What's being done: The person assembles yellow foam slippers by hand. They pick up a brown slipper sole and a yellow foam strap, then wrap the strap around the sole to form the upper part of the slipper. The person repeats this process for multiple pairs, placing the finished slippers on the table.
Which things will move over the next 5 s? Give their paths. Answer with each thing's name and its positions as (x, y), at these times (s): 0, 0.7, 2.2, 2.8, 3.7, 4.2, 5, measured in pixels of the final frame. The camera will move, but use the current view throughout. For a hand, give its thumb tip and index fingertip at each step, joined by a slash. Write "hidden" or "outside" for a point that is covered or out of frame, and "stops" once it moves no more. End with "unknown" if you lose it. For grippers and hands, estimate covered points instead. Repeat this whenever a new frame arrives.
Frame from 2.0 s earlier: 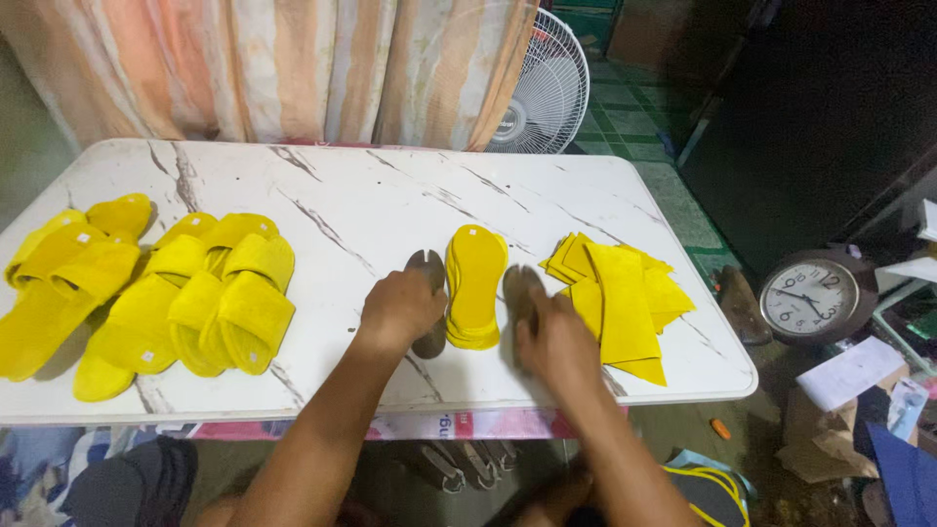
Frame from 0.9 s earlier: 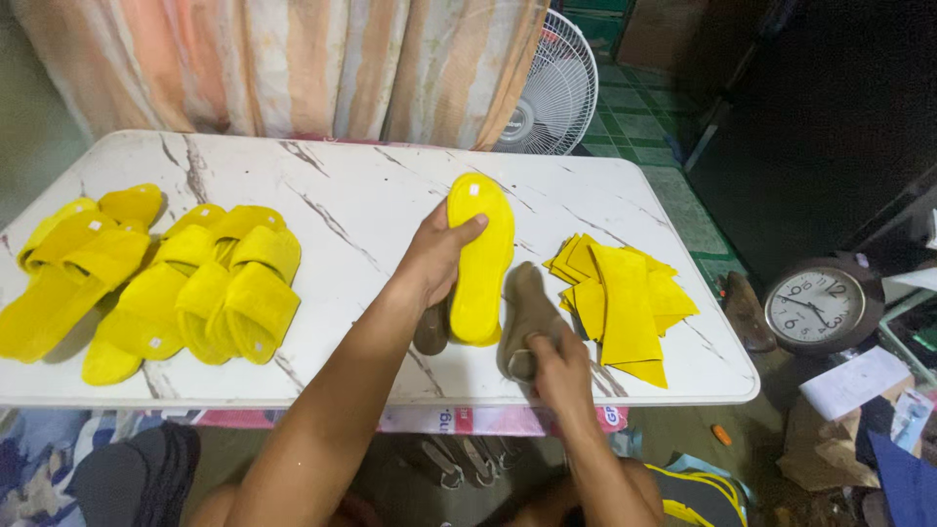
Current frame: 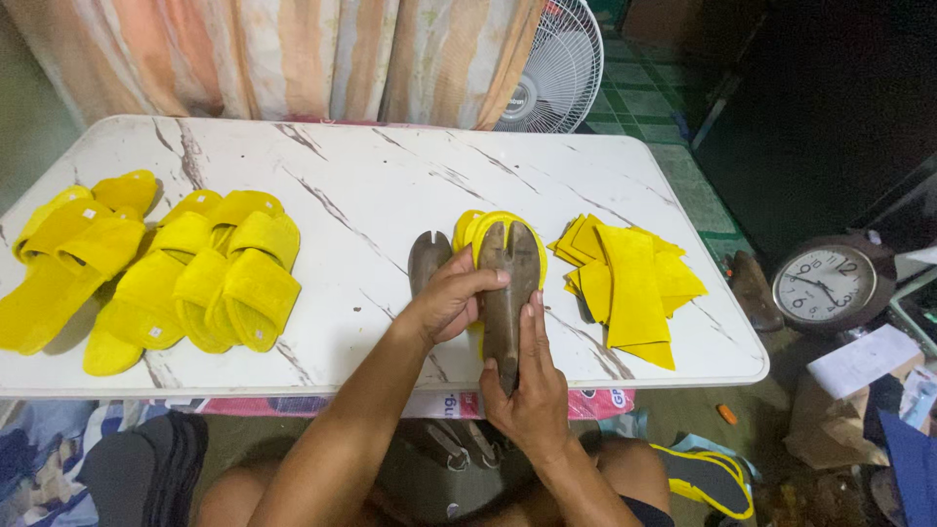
yellow foam strap: (634, 287) (634, 287) (634, 287) (636, 282) (626, 286) (547, 319) (516, 380)
left hand: (504, 276)/(512, 242) (507, 281)/(521, 253) (514, 267)/(519, 228) (517, 269)/(519, 230) (515, 270)/(517, 235) (508, 279)/(520, 234) (526, 299)/(541, 241)
right hand: (493, 360)/(533, 302) (496, 357)/(541, 306) (497, 349)/(539, 296) (632, 301)/(673, 287) (637, 291)/(634, 287) (598, 353)/(597, 329) (565, 393)/(562, 385)

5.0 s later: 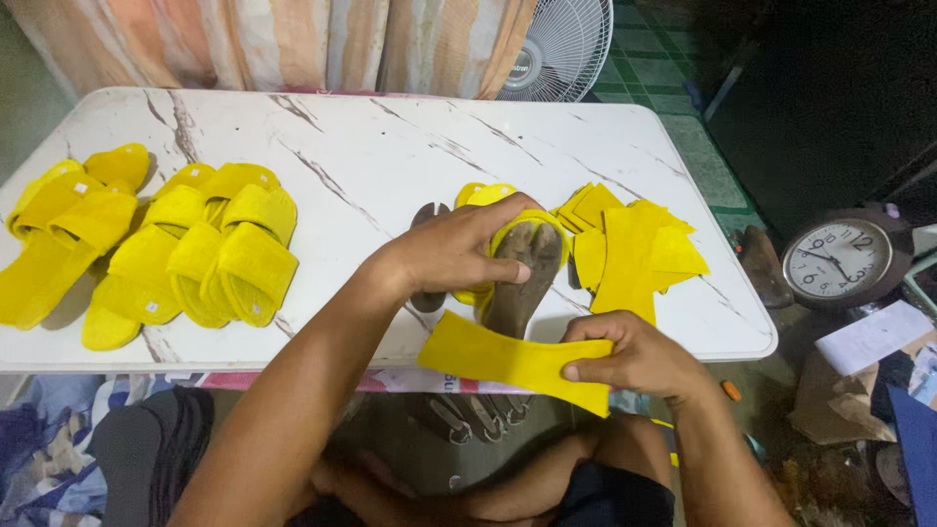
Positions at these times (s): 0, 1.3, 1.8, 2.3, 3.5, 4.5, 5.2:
brown shoe last: (517, 290) (494, 257) (495, 267) (497, 299) (501, 289) (502, 293) (507, 297)
yellow foam slipper sole: (490, 283) (520, 247) (517, 248) (476, 304) (482, 294) (482, 298) (533, 301)
yellow foam strap: (515, 362) (400, 280) (500, 294) (486, 264) (492, 251) (494, 258) (502, 258)
left hand: (525, 279)/(541, 218) (487, 231)/(503, 215) (482, 236)/(493, 226) (489, 241)/(497, 215) (485, 250)/(507, 216) (487, 254)/(512, 219) (493, 251)/(521, 214)
right hand: (566, 374)/(563, 366) (469, 304)/(473, 301) (539, 265)/(538, 263) (515, 248)/(527, 246) (520, 238)/(532, 245) (548, 244)/(540, 244) (518, 250)/(499, 247)

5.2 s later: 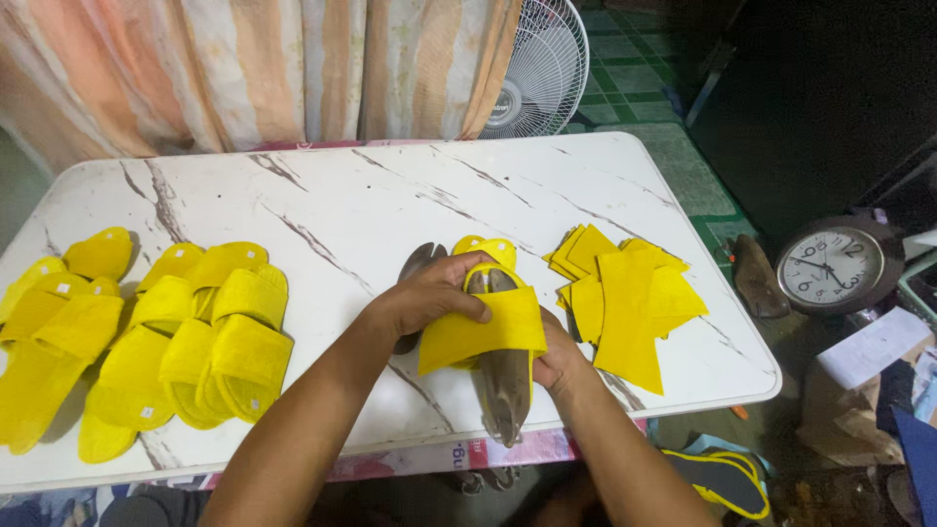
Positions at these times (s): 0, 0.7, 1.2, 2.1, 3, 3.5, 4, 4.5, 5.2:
brown shoe last: (502, 356) (509, 351) (507, 352) (506, 366) (513, 330) (515, 331) (511, 340) (517, 342) (519, 361)
yellow foam slipper sole: (529, 359) (538, 355) (534, 352) (517, 336) (494, 331) (494, 332) (493, 338) (498, 342) (504, 353)
yellow foam strap: (493, 325) (492, 316) (491, 318) (495, 349) (504, 314) (505, 314) (503, 321) (518, 313) (524, 322)
left hand: (484, 317)/(509, 273) (477, 309)/(499, 267) (482, 309)/(508, 263) (500, 346)/(522, 294) (509, 305)/(519, 258) (511, 304)/(514, 266) (511, 310)/(520, 269) (507, 306)/(505, 281) (487, 288)/(495, 285)
right hand: (509, 304)/(490, 299) (529, 324)/(500, 319) (517, 372)/(499, 364) (576, 325)/(598, 297) (505, 379)/(532, 345) (504, 379)/(534, 347) (547, 269)/(540, 243) (537, 268)/(529, 265) (554, 285)/(545, 276)

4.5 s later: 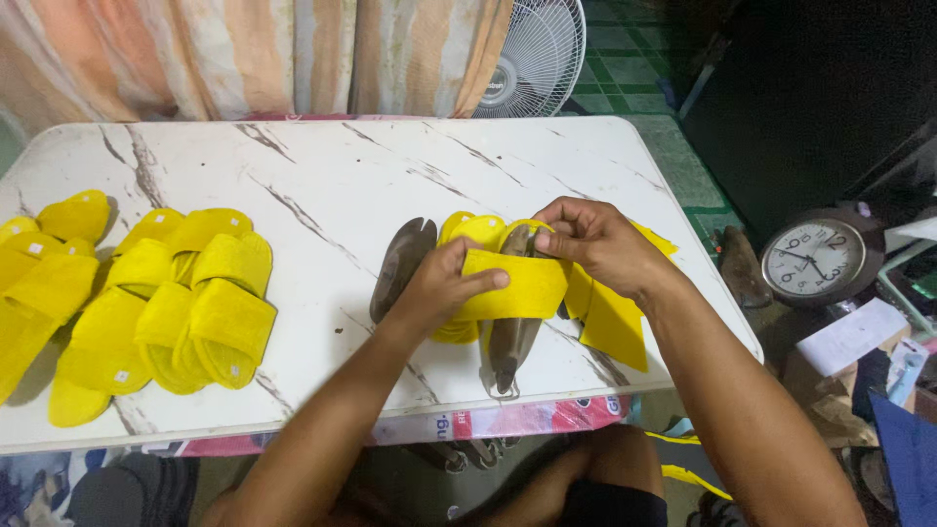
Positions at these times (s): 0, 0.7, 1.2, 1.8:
brown shoe last: (512, 315) (514, 334) (522, 344) (519, 351)
yellow foam slipper sole: (493, 315) (499, 325) (501, 342) (496, 346)
yellow foam strap: (514, 287) (519, 295) (527, 302) (531, 308)
left hand: (503, 279)/(501, 255) (483, 261)/(492, 259) (491, 270)/(508, 257) (500, 264)/(514, 264)
right hand: (535, 241)/(527, 238) (551, 258)/(542, 250) (561, 263)/(551, 249) (565, 265)/(556, 246)

